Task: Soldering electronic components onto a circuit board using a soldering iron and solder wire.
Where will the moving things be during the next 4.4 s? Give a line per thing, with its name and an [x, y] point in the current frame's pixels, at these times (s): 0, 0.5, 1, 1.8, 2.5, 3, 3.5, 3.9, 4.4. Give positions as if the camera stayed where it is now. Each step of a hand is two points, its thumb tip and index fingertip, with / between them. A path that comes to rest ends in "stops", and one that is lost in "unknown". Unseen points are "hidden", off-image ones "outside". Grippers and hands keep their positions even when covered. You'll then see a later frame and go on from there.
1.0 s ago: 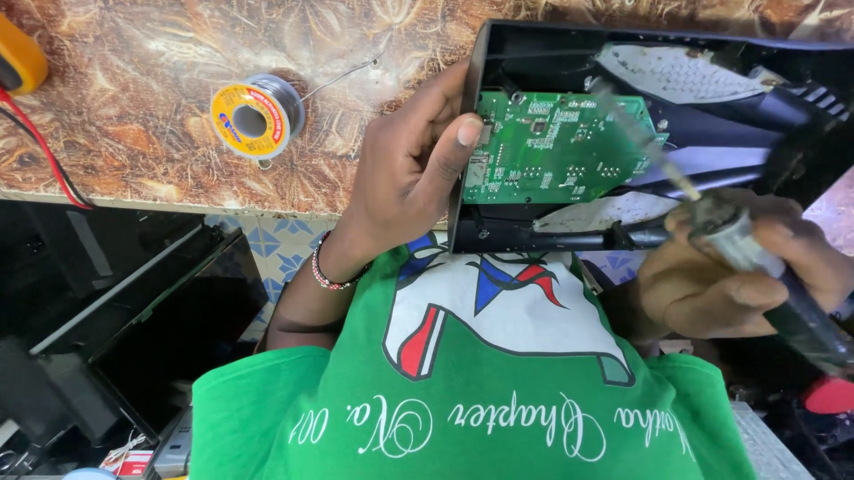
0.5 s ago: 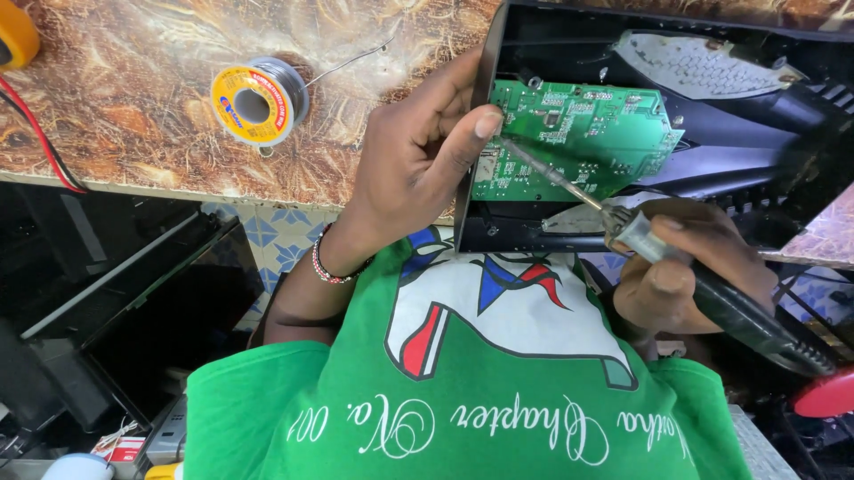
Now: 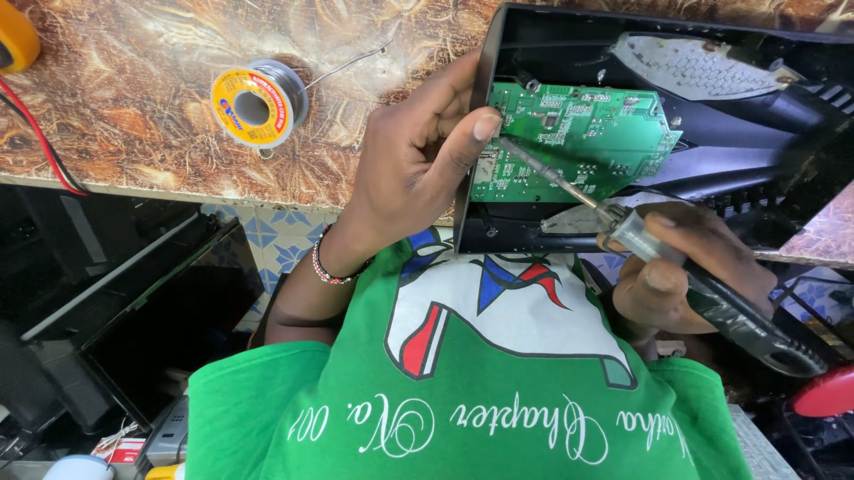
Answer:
black-handled soldering iron: [639, 236] [635, 238] [633, 240] [649, 249] [737, 206] [700, 249] [660, 225] [654, 223] [767, 287]
black plastic casing with green circuit board: [659, 135] [662, 136] [661, 136] [665, 138] [664, 151] [668, 155] [665, 155] [667, 156] [672, 161]
left hand: [486, 125]/[500, 48] [488, 125]/[506, 51] [491, 124]/[503, 51] [490, 124]/[509, 57] [494, 154]/[507, 63] [480, 163]/[497, 66] [493, 150]/[499, 68] [496, 153]/[496, 66] [495, 189]/[500, 67]
right hand: [666, 273]/[660, 218] [656, 287]/[656, 224] [656, 282]/[658, 227] [691, 288]/[669, 235] [716, 262]/[772, 213] [755, 271]/[746, 244] [694, 256]/[702, 217] [691, 256]/[700, 212] [833, 338]/[798, 286]

